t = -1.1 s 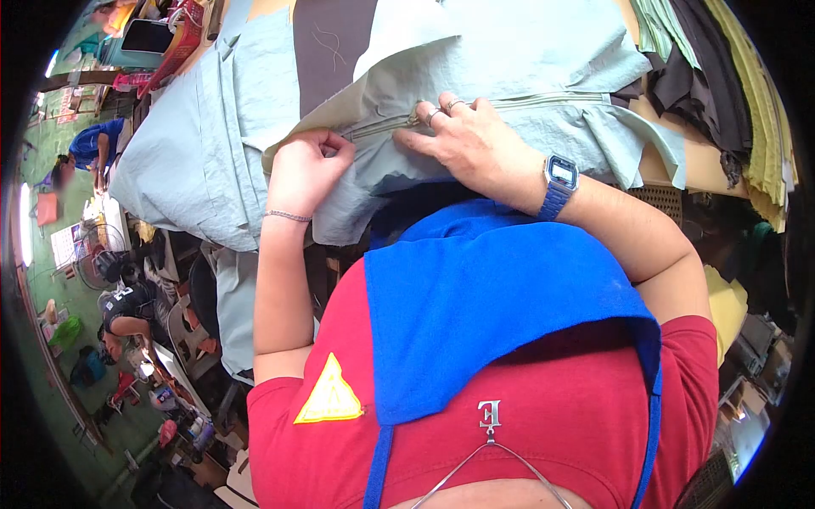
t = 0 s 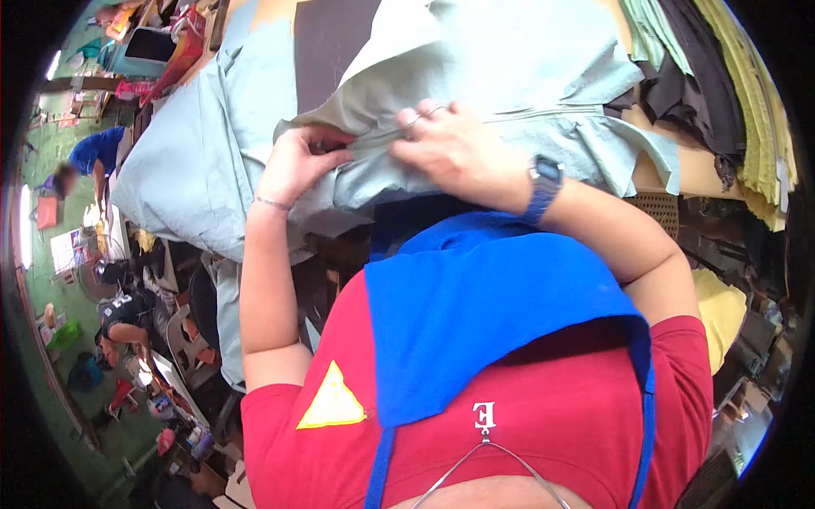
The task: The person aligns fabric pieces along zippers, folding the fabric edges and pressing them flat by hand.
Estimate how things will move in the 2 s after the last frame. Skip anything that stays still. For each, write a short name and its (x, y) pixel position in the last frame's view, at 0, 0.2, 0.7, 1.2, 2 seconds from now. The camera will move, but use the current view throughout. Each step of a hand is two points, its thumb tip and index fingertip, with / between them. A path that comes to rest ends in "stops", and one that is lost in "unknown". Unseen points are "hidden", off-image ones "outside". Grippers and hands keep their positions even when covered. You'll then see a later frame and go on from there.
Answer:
pale mint fabric panel with zipper: (490, 89) (497, 94) (508, 85) (482, 91) (475, 82)
left hand: (349, 157)/(345, 143) (348, 155)/(339, 142) (344, 154)/(342, 145) (338, 151)/(336, 144) (402, 142)/(399, 132)
right hand: (413, 165)/(392, 148) (382, 210)/(347, 152) (488, 203)/(477, 127) (558, 162)/(572, 101) (483, 167)/(475, 113)

